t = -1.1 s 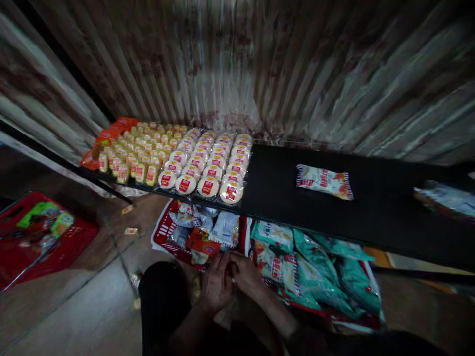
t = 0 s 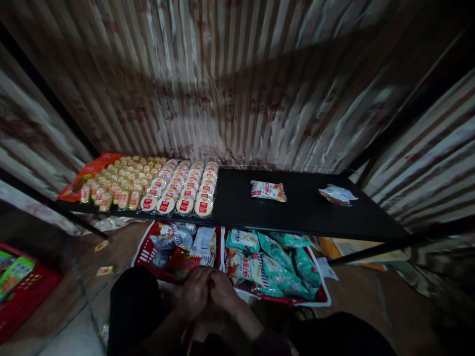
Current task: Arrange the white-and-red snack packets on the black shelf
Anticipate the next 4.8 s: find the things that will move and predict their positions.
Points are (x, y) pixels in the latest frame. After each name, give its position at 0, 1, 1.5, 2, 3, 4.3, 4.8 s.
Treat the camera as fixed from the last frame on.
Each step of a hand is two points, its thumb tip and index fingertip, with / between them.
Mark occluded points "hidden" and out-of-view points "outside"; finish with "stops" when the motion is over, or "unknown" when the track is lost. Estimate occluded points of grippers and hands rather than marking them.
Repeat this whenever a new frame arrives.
left hand: (204, 282)/(214, 268) (208, 288)/(212, 275) (209, 302)/(207, 300) unknown
right hand: (211, 285)/(199, 282) (215, 280)/(207, 280) (210, 293)/(206, 289) (211, 289)/(206, 289) (209, 262)/(203, 252) (215, 243)/(211, 242) (216, 233)/(215, 235)

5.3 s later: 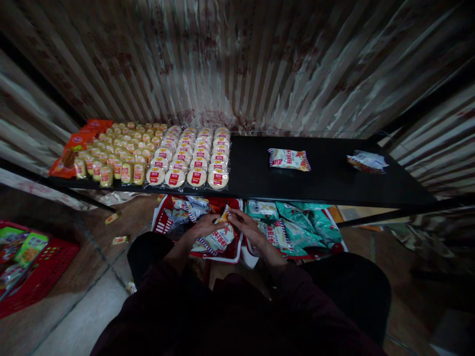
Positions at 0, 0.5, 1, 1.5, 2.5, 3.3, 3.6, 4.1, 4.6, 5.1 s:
white-and-red snack packet: (221, 233) (220, 230) (224, 216) (224, 222) (224, 224) (226, 219) (219, 222) (218, 222) (219, 228) (232, 222)
left hand: (226, 223)/(224, 224) (214, 210)/(214, 214) (219, 216)/(219, 212) (220, 217)/(219, 217) (220, 218)/(218, 215) (223, 216)/(221, 214) (220, 212)/(219, 212) (215, 211)/(220, 211) (221, 214)/(225, 215) (226, 219)/(227, 214)
right hand: (229, 218)/(227, 215) (234, 216)/(231, 220) (240, 217)/(237, 221) (237, 219)/(236, 219) (234, 226)/(232, 222) (226, 231)/(229, 218) (216, 238)/(220, 222) (217, 241)/(217, 228) (215, 249)/(218, 226) (233, 237)/(233, 217)

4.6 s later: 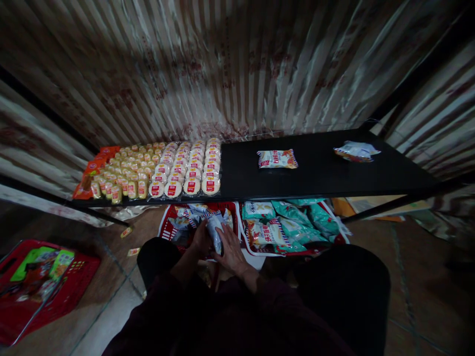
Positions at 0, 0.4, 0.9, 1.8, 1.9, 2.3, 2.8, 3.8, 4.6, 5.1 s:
white-and-red snack packet: (216, 231) (227, 224) (231, 224) (232, 226) (233, 224) (237, 198) (242, 179) (239, 159) (237, 151) (236, 148)
left hand: (215, 217)/(221, 219) (220, 221)/(222, 217) (229, 236)/(222, 219) (227, 237)/(225, 218) (228, 235)/(226, 216) (233, 213)/(229, 195) (239, 192)/(236, 178) (239, 178)/(239, 167) (240, 164)/(238, 159) (240, 161)/(235, 155)
right hand: (215, 251)/(216, 229) (228, 238)/(228, 220) (237, 233)/(232, 225) (238, 229)/(232, 225) (239, 228)/(233, 223) (243, 211)/(245, 198) (246, 191)/(254, 180) (244, 169)/(246, 162) (242, 162)/(244, 155) (242, 160)/(244, 154)

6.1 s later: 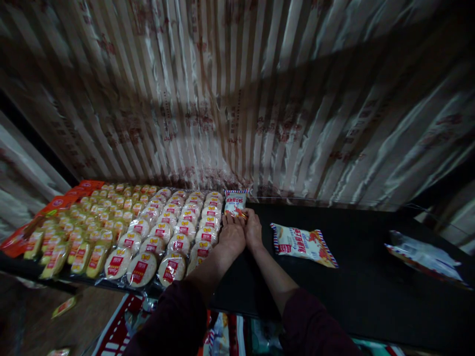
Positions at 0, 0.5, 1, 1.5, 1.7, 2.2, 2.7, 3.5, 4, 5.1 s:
white-and-red snack packet: (303, 245) (303, 245) (303, 245) (303, 245) (303, 245) (303, 245) (282, 261) (268, 304) (263, 313) (246, 318)
left hand: (240, 229)/(241, 219) (240, 228)/(239, 216) (240, 227)/(241, 217) (241, 227)/(240, 222) (240, 226)/(238, 221) (249, 242)/(246, 231) (273, 281)/(263, 255) (245, 314)/(245, 281) (240, 314)/(242, 282) (236, 330)/(237, 307)
right hand: (241, 218)/(241, 213) (240, 215)/(240, 210) (241, 216)/(239, 208) (243, 221)/(238, 208) (243, 222)/(239, 208) (282, 227)/(281, 216) (275, 257)/(278, 245) (260, 313)/(271, 281) (266, 350)/(256, 292) outside/(245, 313)

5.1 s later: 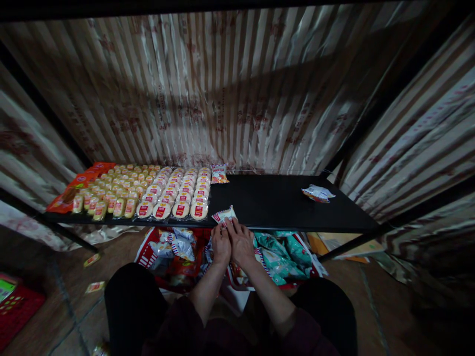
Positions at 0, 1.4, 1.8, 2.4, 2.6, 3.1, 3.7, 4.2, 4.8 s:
white-and-red snack packet: (226, 220) (223, 223) (216, 227) (219, 231) (219, 229) (221, 232) (225, 235) (226, 231) (230, 228)
right hand: (228, 236)/(225, 219) (225, 233)/(226, 224) (217, 239)/(219, 225) (218, 246)/(217, 234) (218, 248)/(216, 236) (219, 252)/(220, 235) (220, 249)/(232, 229) (226, 243)/(234, 227) (234, 235)/(237, 223)

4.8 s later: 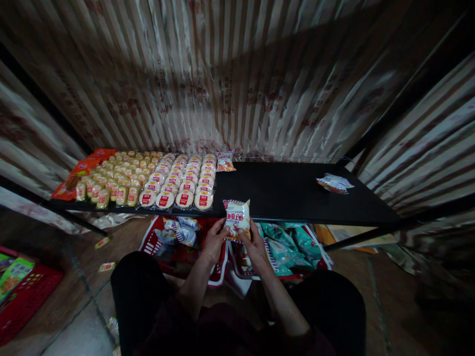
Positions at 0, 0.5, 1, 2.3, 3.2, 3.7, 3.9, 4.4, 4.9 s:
white-and-red snack packet: (237, 220) (237, 218) (237, 215) (234, 201) (234, 199) (232, 188) (232, 183) (232, 174) (230, 171)
left hand: (231, 227)/(228, 219) (231, 222)/(228, 216) (231, 211)/(229, 210) (226, 207)/(224, 196) (230, 212)/(232, 204) (231, 201)/(231, 193) (230, 196)/(230, 187) (230, 185)/(229, 177) (230, 179)/(228, 173)
right hand: (241, 228)/(245, 214) (243, 221)/(240, 216) (244, 217)/(241, 214) (239, 211)/(239, 199) (240, 209)/(239, 197) (237, 200)/(238, 188) (237, 194)/(237, 182) (236, 185)/(236, 173) (234, 179)/(234, 168)

